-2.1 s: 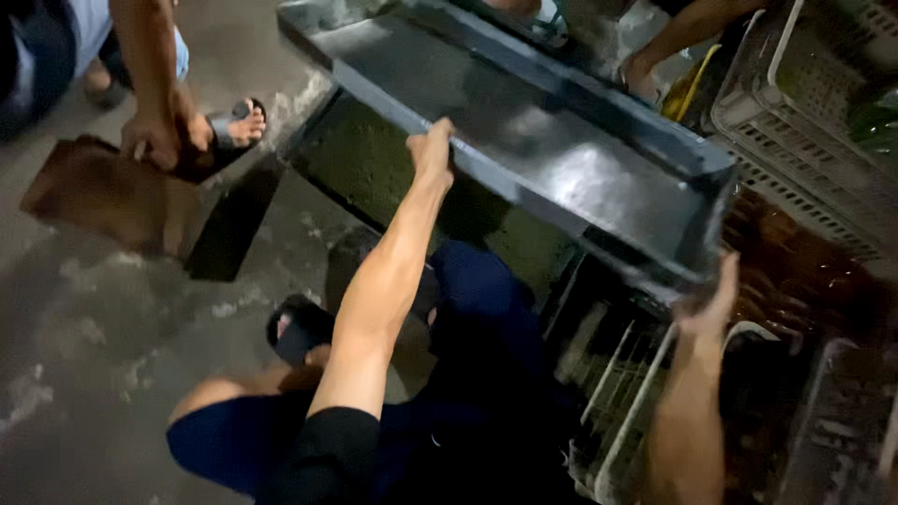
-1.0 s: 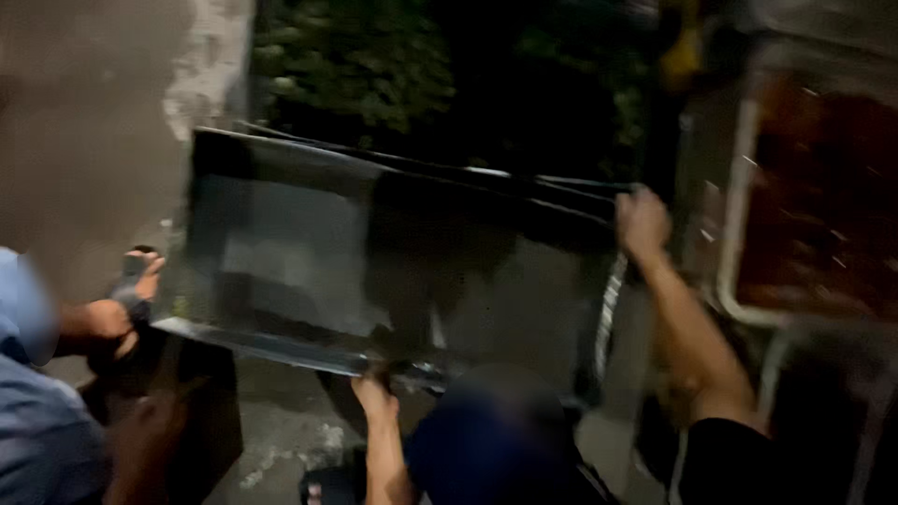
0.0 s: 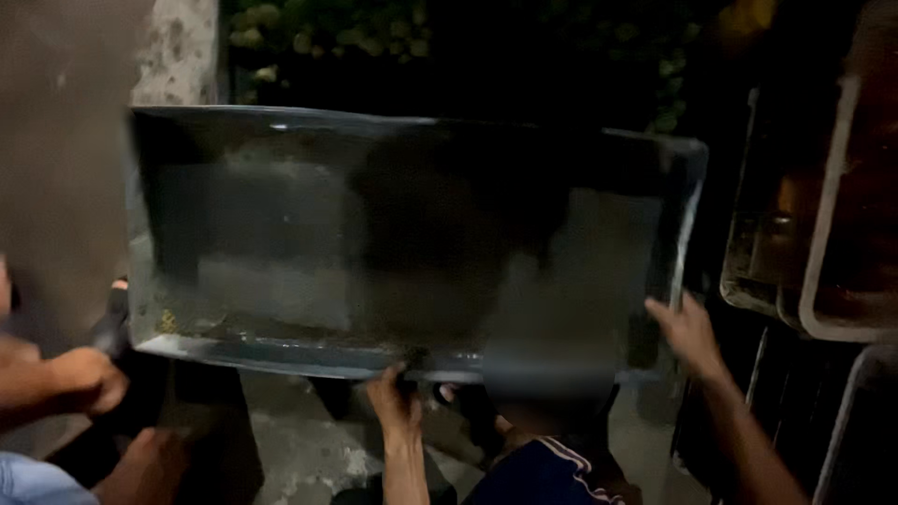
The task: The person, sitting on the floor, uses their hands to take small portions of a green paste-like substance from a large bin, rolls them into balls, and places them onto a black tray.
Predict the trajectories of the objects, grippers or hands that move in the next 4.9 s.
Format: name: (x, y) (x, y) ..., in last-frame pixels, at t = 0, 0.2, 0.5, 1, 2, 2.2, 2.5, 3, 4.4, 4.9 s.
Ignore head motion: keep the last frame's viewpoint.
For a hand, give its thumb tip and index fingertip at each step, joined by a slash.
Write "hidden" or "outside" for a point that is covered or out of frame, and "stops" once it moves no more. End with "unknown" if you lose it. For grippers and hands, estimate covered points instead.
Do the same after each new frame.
black rectangular tray: (407, 250) (435, 168) (495, 63) (455, 69) (381, 309) stops
left hand: (404, 366)/(409, 382) (412, 299)/(417, 318) (455, 201)/(449, 190) (467, 176)/(471, 176) outside outside outside outside (489, 477)/(472, 443) outside
right hand: (651, 304)/(659, 292) (696, 216)/(688, 204) (738, 162)/(727, 156) (721, 113)/(717, 107) (580, 359)/(613, 329) (599, 359)/(634, 343) (593, 349)/(619, 334) (586, 338)/(614, 331) outside/(315, 504) (524, 285)/(516, 258)

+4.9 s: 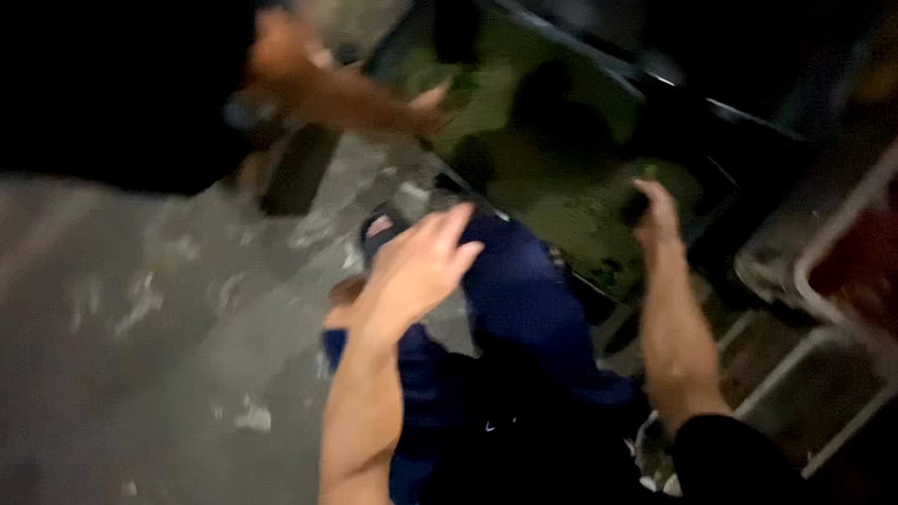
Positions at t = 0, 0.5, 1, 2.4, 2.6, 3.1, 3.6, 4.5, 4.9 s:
lump of green paste: (636, 208) (627, 238) hidden (661, 209) (710, 194) (706, 178) (728, 198) (758, 227) (758, 228)
left hand: (477, 244)/(465, 203) (475, 244)/(468, 206) (476, 243)/(471, 200) (498, 255)/(507, 214) (522, 257)/(516, 222) (677, 175)/(657, 176) (656, 180)/(643, 208) (699, 180)/(690, 184) (709, 172)/(666, 191)
right hand: (638, 188)/(636, 181) (620, 235)/(636, 234) (544, 145)/(549, 126) (641, 205)/(658, 211) (682, 212)/(713, 193) (686, 198)/(721, 161) (646, 232)/(656, 224) (753, 226)/(752, 227) (765, 200)/(739, 215)

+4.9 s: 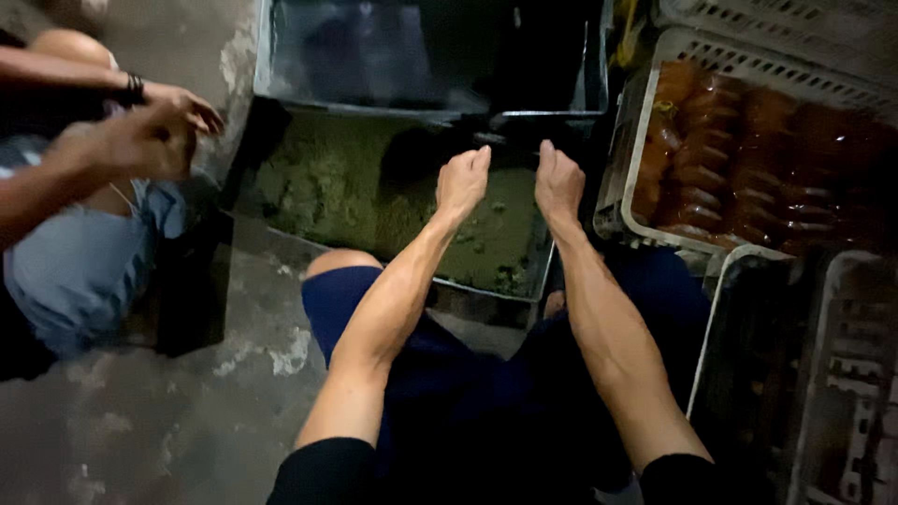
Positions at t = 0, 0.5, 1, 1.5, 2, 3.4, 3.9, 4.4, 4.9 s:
lump of green paste: (555, 163) (552, 165) (549, 167) (525, 166) (533, 172) (553, 162) (565, 158) (543, 182) (543, 199)
lump of green paste: hidden hidden hidden hidden (483, 180) (469, 161) (476, 172) (483, 178) (479, 169)
left hand: (488, 147)/(476, 176) (483, 148)/(472, 177) (487, 145)/(486, 173) (491, 162)/(495, 161) (485, 155)/(495, 149) (471, 119)/(478, 148) (475, 140)/(490, 151) (485, 152)/(497, 162) (477, 139)/(488, 162)
right hand: (544, 143)/(544, 162) (541, 148)/(543, 169) (561, 136)/(550, 157) (519, 170)/(521, 160) (536, 157)/(534, 149) (571, 134)/(556, 150) (582, 137)/(567, 140) (556, 161)/(546, 164) (562, 166)/(556, 194)

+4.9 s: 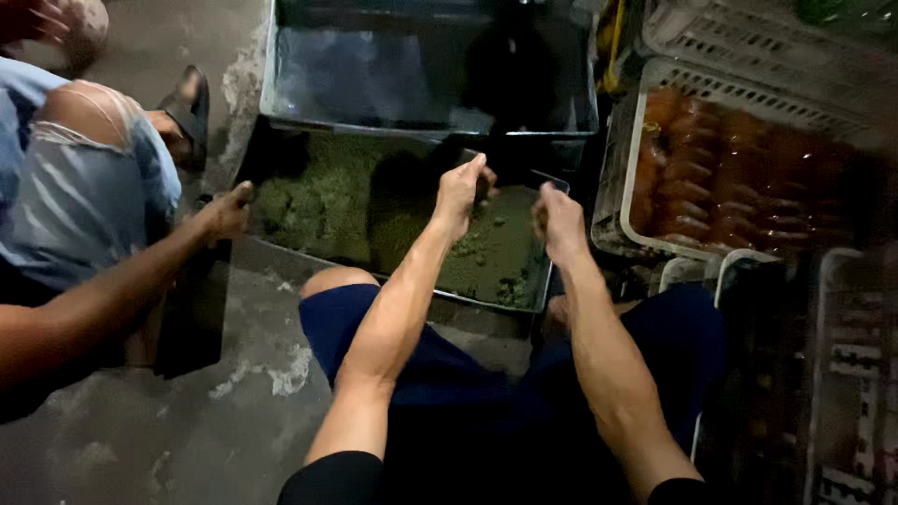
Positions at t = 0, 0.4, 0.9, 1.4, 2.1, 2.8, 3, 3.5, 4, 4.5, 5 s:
lump of green paste: (540, 213) (529, 221) (520, 227) (483, 199) hidden hidden hidden hidden hidden hidden hidden
lump of green paste: hidden hidden hidden hidden hidden hidden (521, 259) (526, 237) (514, 215) (498, 186) (493, 184)
left hand: (479, 160)/(489, 181) (470, 149)/(468, 182) (452, 167)/(455, 200) (472, 177)/(475, 186) (444, 174)/(434, 154) (454, 184)/(444, 163) (450, 185)/(440, 166) (470, 195)/(456, 179) (476, 178)/(474, 199) (488, 165)/(483, 183) (488, 162)/(483, 188)
right hand: (556, 183)/(552, 208) (544, 175)/(542, 211) (524, 204)/(520, 218) (496, 170)/(476, 177) (514, 221)/(505, 224) (511, 252)/(542, 239) (513, 251)/(544, 242) (523, 217)/(518, 226) (492, 219)/(492, 215) (503, 198)/(507, 172) (484, 195)/(492, 161)

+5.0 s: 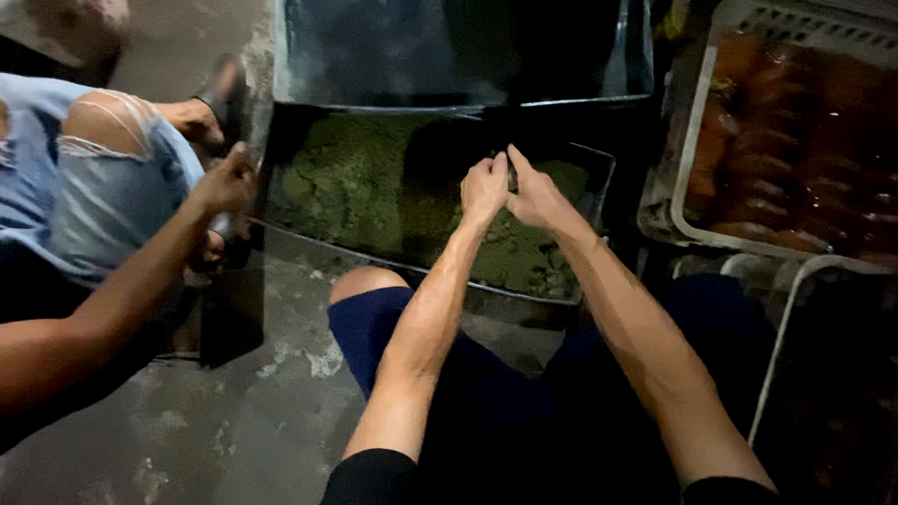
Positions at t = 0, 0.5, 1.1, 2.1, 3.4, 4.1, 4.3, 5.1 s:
lump of green paste: (511, 177) (518, 182) (536, 201) hidden (541, 188) (520, 194) (519, 196) (519, 207)
left hand: (504, 152)/(500, 178) (494, 169)/(491, 186) (504, 188)/(493, 182) (506, 185)/(497, 183) (502, 184)/(497, 188) (495, 200)/(502, 196) (499, 190)/(492, 202) (505, 184)/(514, 199)
right hand: (498, 193)/(509, 148) (523, 198)/(533, 180) (536, 203)/(548, 201) (538, 172)/(547, 180) (543, 175)/(544, 181) (526, 203)/(530, 184) (526, 184)/(542, 206) (538, 199)/(535, 192)

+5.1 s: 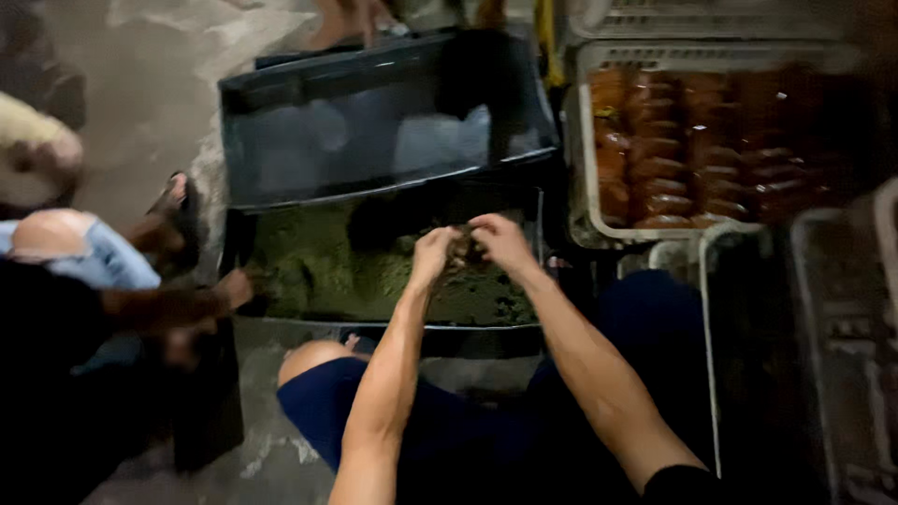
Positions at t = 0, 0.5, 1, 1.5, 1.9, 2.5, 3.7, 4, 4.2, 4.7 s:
lump of green paste: (464, 241) (471, 245) (489, 246) (480, 239) (473, 233) hidden hidden hidden hidden hidden
left hand: (447, 225)/(459, 236) (455, 225)/(467, 232) (451, 224)/(459, 240) (436, 239)/(441, 260) (453, 228)/(463, 236) (408, 228)/(402, 209) (352, 237)/(347, 217) (365, 245)/(357, 223) (381, 246)/(373, 224) (461, 235)/(443, 235)
right hand: (477, 230)/(474, 226) (483, 228)/(483, 241) (488, 227)/(490, 244) (496, 222)/(495, 242) (486, 203)/(475, 211) (473, 241)/(477, 257) (506, 242)/(519, 241) (495, 285)/(520, 265) (511, 279)/(516, 271) (477, 242)/(480, 237)

